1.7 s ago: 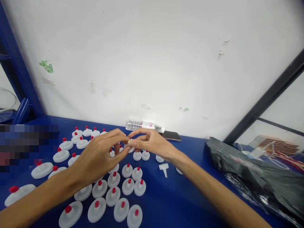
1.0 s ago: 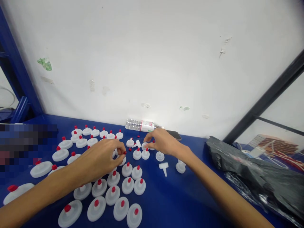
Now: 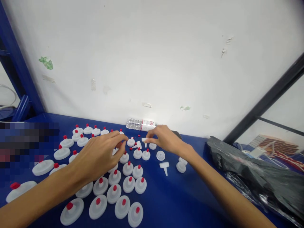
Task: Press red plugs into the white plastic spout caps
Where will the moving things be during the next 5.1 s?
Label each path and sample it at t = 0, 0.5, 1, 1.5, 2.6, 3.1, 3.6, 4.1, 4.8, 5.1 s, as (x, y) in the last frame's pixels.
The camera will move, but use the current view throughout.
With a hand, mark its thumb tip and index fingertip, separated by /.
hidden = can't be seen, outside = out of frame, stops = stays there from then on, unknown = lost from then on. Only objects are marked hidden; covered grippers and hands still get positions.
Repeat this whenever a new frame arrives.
white plastic spout cap: (145, 141) (131, 143) (121, 132) (115, 131) (121, 134) (120, 134) (121, 137) (127, 138) (131, 139) (159, 121)
left hand: (124, 142)/(127, 142) (128, 145)/(136, 134) (118, 133)/(126, 128) (116, 135)/(126, 130) (117, 136)/(124, 128) (126, 137)/(125, 116) (129, 140)/(129, 122) (125, 135)/(128, 127) (128, 134)/(128, 128) (122, 134)/(127, 133)
right hand: (144, 140)/(147, 143) (134, 139)/(129, 145) (137, 135)/(139, 131) (140, 139)/(140, 135) (126, 138)/(128, 140) (121, 129)/(122, 126) (120, 131)/(122, 130) (121, 132)/(117, 136) (128, 144)/(126, 137) (158, 125)/(155, 125)

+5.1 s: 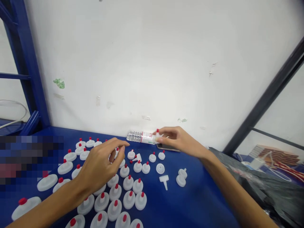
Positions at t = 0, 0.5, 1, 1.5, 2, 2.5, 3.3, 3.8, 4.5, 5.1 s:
white plastic spout cap: (157, 136) (182, 156) (179, 163) stops
white plastic spout cap: (138, 157) (138, 157) (140, 157) (150, 147) (176, 158) (173, 159) (172, 160) stops
left hand: (124, 148)/(129, 146) (134, 148)/(136, 147) (136, 158)/(141, 156) (149, 149)/(145, 150) (168, 156)/(164, 159) (132, 152)/(130, 154) (135, 141)/(136, 141) (132, 148)/(131, 153) (131, 148)/(133, 152) (161, 150)/(162, 153)
right hand: (156, 139)/(154, 139) (180, 156)/(179, 158) (179, 159)/(176, 158) (184, 150)/(181, 148) (176, 162)/(176, 156) (174, 163)/(172, 153) (173, 164)/(170, 155) (172, 166)/(169, 158) stops

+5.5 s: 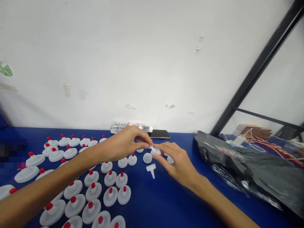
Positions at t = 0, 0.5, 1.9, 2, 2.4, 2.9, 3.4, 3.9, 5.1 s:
white plastic spout cap: (125, 145) (125, 145) (125, 145) (125, 145) (125, 145) (126, 140) (157, 150) (157, 150) (157, 152)
left hand: (151, 145)/(154, 149) (160, 146)/(161, 143) (132, 132)/(130, 134) (128, 133)/(127, 135) (128, 139)/(128, 137) (130, 136)/(128, 139) (155, 145)/(153, 148) (113, 149)/(115, 150) (156, 147)/(155, 149)
right hand: (155, 156)/(151, 146) (157, 154)/(160, 135) (155, 153)/(155, 148) (155, 155)/(156, 150) (155, 160)/(158, 155) (155, 158)/(159, 150) (155, 155)/(155, 144) (155, 155)/(156, 145) (153, 158)/(157, 137)

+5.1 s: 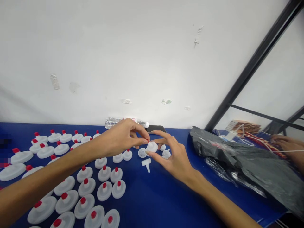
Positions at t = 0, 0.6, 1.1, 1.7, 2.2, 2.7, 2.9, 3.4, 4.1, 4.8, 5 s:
white plastic spout cap: (152, 147) (131, 134) (125, 146) stops
white plastic spout cap: (147, 163) (147, 163) (147, 163) (147, 163) (142, 166) (141, 165) (144, 162) (149, 150) (155, 146) (160, 141) (159, 140)
left hand: (150, 142)/(150, 144) (133, 128)/(132, 129) (127, 142)/(127, 144) (127, 143)/(127, 146) (127, 145)/(129, 142) (106, 152)/(108, 151) (105, 152)/(108, 153) (132, 147)/(129, 148) (145, 148)/(142, 149) (156, 138)/(153, 138) (156, 137)/(155, 137)
right hand: (148, 153)/(152, 132) (157, 145)/(160, 127) (157, 146)/(157, 131) (167, 134)/(161, 130) (146, 168)/(145, 157) (143, 171)/(144, 166) (144, 169)/(147, 165) (148, 156)/(145, 143) (151, 152)/(152, 141) (156, 145)/(159, 135) (157, 142)/(157, 136)

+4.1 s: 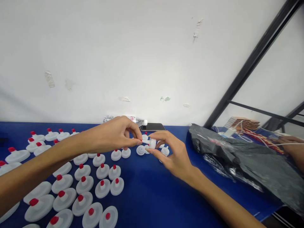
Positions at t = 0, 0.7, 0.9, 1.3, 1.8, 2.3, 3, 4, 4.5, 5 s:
white plastic spout cap: (152, 143) (157, 138) (156, 138) (142, 150) (130, 168) stops
white plastic spout cap: (141, 150) (141, 150) (141, 150) (140, 151) (140, 152) (140, 153) (149, 141) (151, 140) (151, 139) (150, 142)
left hand: (143, 146)/(140, 146) (153, 136)/(151, 136) (154, 135)/(153, 135) (145, 142)/(144, 145) (128, 166)/(134, 168) (108, 133)/(112, 132) (105, 139)/(106, 142) (141, 137)/(140, 137) (145, 141)/(143, 142) (150, 138)/(148, 139)
right hand: (149, 150)/(150, 139) (153, 142)/(157, 133) (155, 140)/(154, 133) (161, 133)/(157, 130) (144, 158)/(136, 150) (142, 158)/(136, 150) (149, 145)/(144, 136) (149, 143)/(151, 137) (151, 143)/(152, 137) (149, 147)/(152, 140)

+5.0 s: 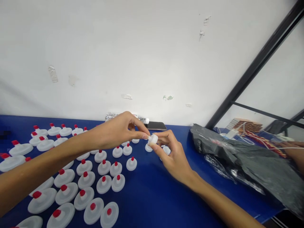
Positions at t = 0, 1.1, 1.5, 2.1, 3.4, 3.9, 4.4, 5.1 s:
white plastic spout cap: (152, 140) (116, 131) (107, 142) (107, 143) (107, 143) hidden hidden hidden
white plastic spout cap: (163, 157) (163, 157) (163, 157) (163, 157) (152, 150) (153, 145) (151, 148) (154, 144)
left hand: (152, 136)/(151, 137) (116, 127)/(115, 128) (107, 139)/(107, 139) (103, 139)/(105, 138) (120, 131)/(122, 133) (150, 140)/(152, 145) (151, 142)/(153, 148) (155, 136)/(154, 140)
right hand: (151, 144)/(154, 138) (159, 141)/(155, 136) (164, 141)/(158, 139) (172, 132)/(167, 130) (150, 157)/(148, 149) (152, 151)/(151, 127) (150, 154)/(151, 126) (151, 150)/(156, 125)

